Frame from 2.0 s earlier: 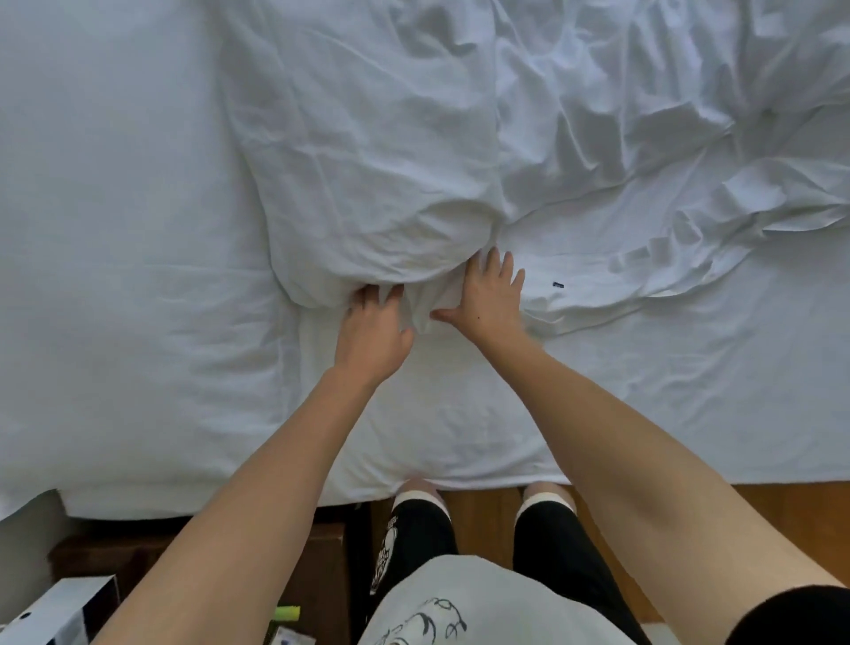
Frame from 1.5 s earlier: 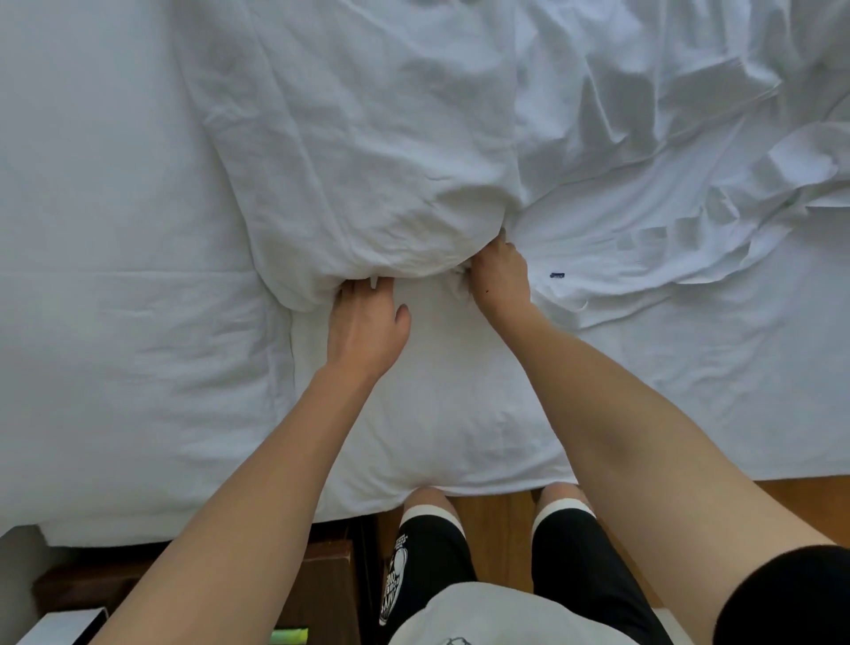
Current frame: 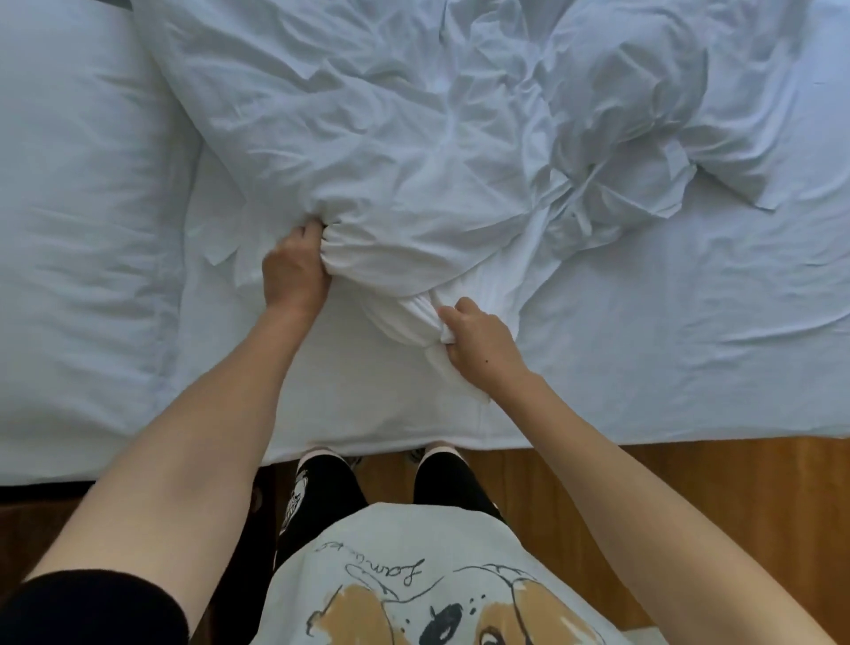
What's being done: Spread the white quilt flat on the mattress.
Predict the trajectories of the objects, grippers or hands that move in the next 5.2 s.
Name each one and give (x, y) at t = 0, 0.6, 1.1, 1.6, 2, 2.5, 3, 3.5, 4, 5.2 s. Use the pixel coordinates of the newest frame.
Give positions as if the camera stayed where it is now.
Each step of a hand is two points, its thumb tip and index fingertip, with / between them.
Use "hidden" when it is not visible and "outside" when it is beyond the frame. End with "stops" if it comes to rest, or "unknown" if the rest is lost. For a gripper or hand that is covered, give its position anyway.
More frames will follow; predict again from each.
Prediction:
white quilt: (485, 133) (436, 93) (409, 77) (399, 47) (284, 64) (337, 123) (369, 115) (324, 109) (137, 264) (340, 172)
left hand: (310, 255)/(312, 247) (212, 330)/(226, 318) (286, 358)/(248, 311) (91, 270)/(79, 281) (13, 437)/outside (164, 522)/(177, 504) (215, 404)/(215, 391) outside outside (403, 472)/(415, 439)
right hand: (459, 336)/(448, 327) (331, 295)/(341, 223) (350, 300)/(365, 295) (362, 327)/(385, 327) (335, 414)/(344, 411) (389, 445)/(403, 441) (397, 446)/(413, 445) (325, 471)/(360, 473) (230, 512)/(225, 486) (551, 454)/(543, 431)

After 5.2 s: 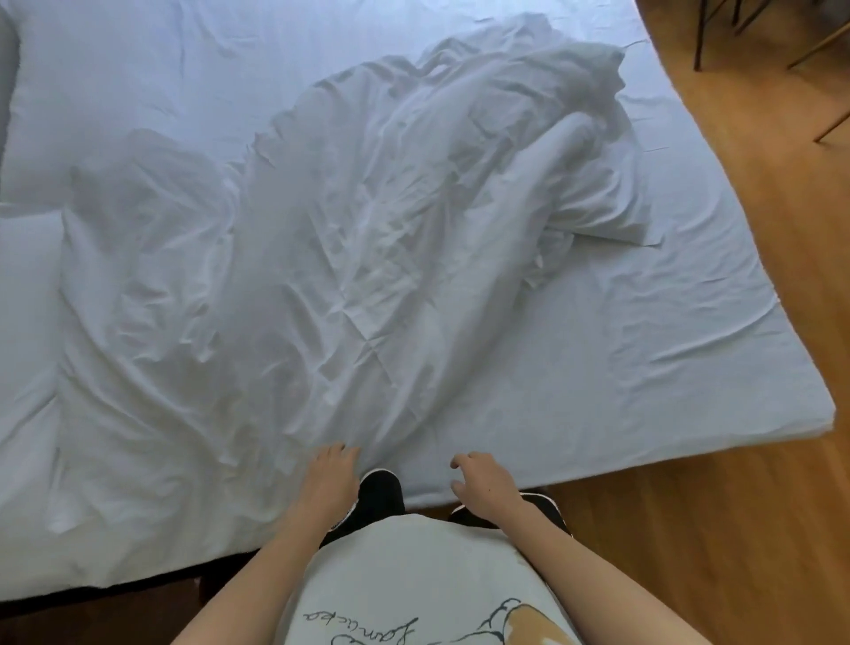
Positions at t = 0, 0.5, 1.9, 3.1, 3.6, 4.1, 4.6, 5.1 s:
white quilt: (319, 286) (319, 286) (546, 226) (704, 320) (432, 318) stops
left hand: (337, 512)/(346, 482) (526, 353)/(512, 326) (601, 308)/(568, 317) (831, 444)/(791, 421) outside/(813, 463) outside outside outside
right hand: (454, 475)/(453, 458) (618, 348)/(615, 332) (759, 291)/(758, 279) outside outside outside outside outside

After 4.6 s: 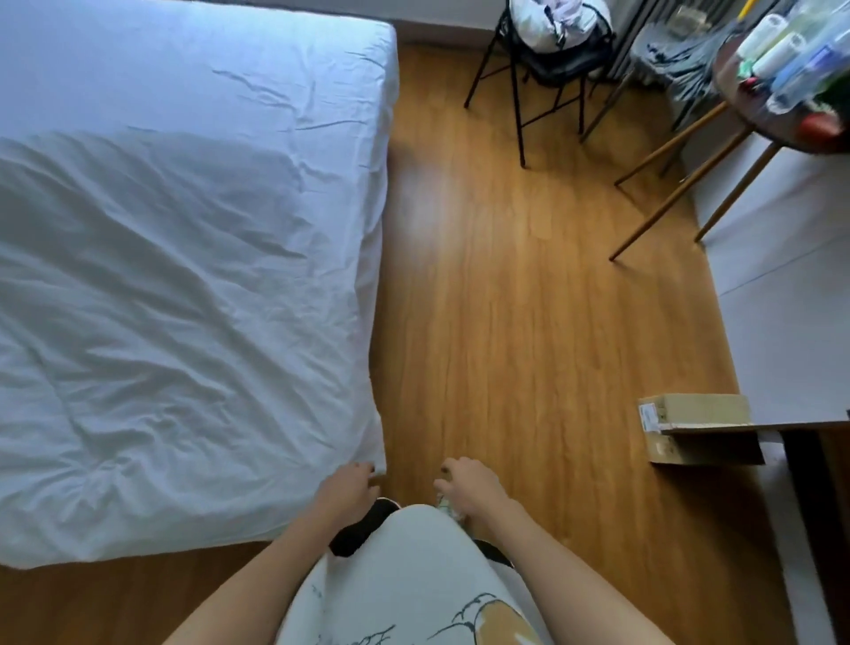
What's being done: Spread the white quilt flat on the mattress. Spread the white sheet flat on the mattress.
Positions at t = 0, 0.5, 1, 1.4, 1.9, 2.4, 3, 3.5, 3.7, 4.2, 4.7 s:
white quilt: (153, 339) (153, 339) (153, 339) (153, 339) (153, 339) (108, 218) (42, 253) (6, 322) (6, 322) (25, 332) (17, 318)
left hand: (375, 480)/(372, 469) (446, 330)/(442, 325) (378, 170)/(375, 173) (287, 145)/(280, 155) (212, 129)/(204, 132) (203, 156)/(181, 161) (203, 230)/(170, 235) (146, 442)/(148, 423) (174, 373)/(168, 361) (151, 249)/(112, 251) (118, 226)/(88, 247)
right hand: (435, 476)/(443, 466) (493, 331)/(496, 330) (435, 176)/(442, 184) (340, 121)/(345, 130) (235, 125)/(235, 124) (231, 157)/(228, 154) (226, 206)/(213, 202) (192, 343)/(189, 339) (169, 283)/(167, 276) (114, 223)/(154, 217) (132, 230)/(141, 223)

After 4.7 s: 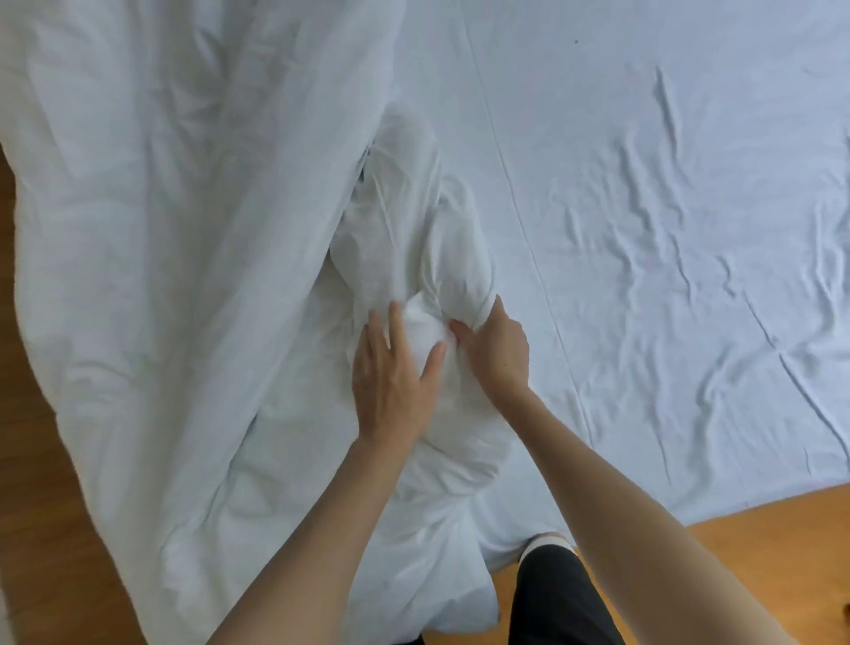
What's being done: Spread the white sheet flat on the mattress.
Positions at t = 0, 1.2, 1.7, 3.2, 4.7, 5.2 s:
white quilt: (232, 279) (241, 306) (276, 352) (690, 480) (848, 112) (848, 112)
left hand: (443, 341)/(389, 299) outside outside outside outside outside
right hand: (456, 318)/(478, 311) (518, 582)/(440, 583) outside outside outside outside

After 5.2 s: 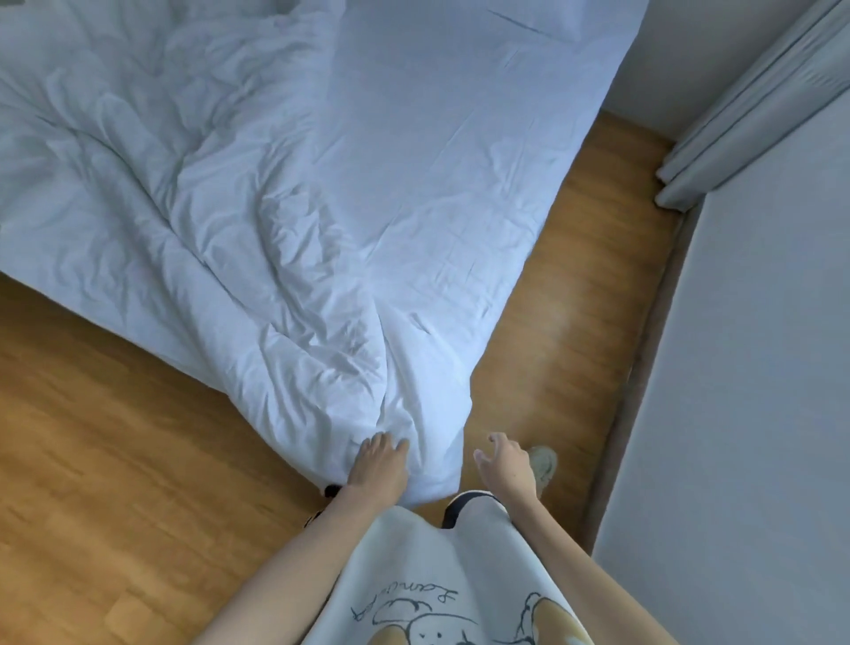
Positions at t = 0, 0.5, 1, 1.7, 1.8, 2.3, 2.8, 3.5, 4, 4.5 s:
white quilt: (179, 186) (179, 186) (179, 186) (179, 186) (179, 186) (179, 186) (179, 186) (179, 186) (239, 252) (220, 252)
left hand: (396, 463)/(401, 441) (600, 418)/(583, 400) (607, 256)/(596, 253) (594, 137)/(579, 144) (604, 120)/(588, 128) (577, 113)/(557, 121) (472, 122)/(452, 129) (350, 183)/(328, 176) (318, 206)/(300, 203) (327, 190)/(314, 183)
right hand: (479, 449)/(489, 437) (659, 399)/(651, 389) (685, 268)/(677, 265) (642, 97)/(630, 105) (643, 72)/(630, 82) (594, 62)/(582, 72) (481, 69)/(471, 77) (326, 127)/(319, 118) (307, 151)/(313, 143) (304, 134)/(299, 131)

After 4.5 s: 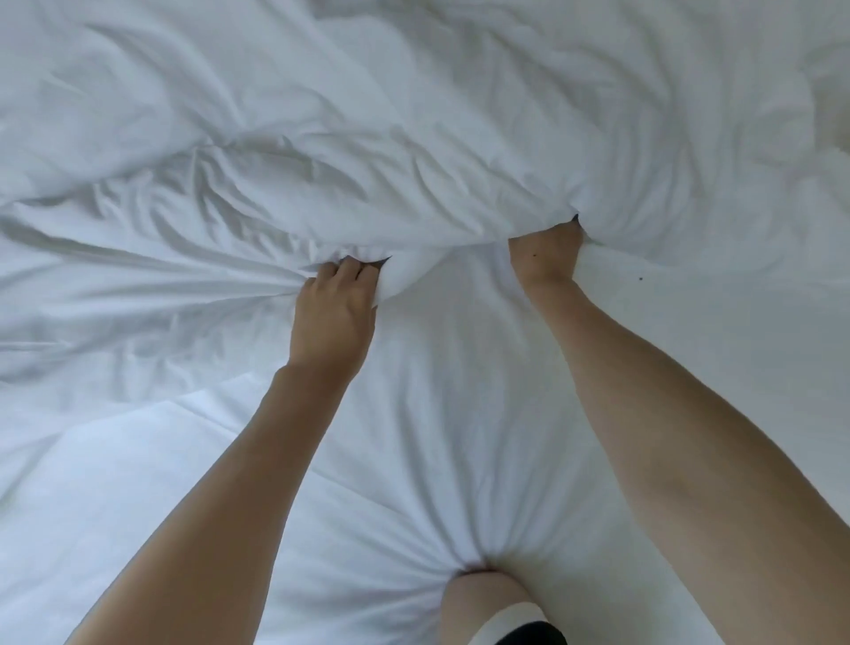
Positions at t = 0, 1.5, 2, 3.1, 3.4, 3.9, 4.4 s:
white quilt: (398, 140) outside outside hidden hidden hidden hidden
left hand: (354, 297)/(368, 265) outside outside unknown
right hand: (536, 232)/(547, 220) outside outside unknown

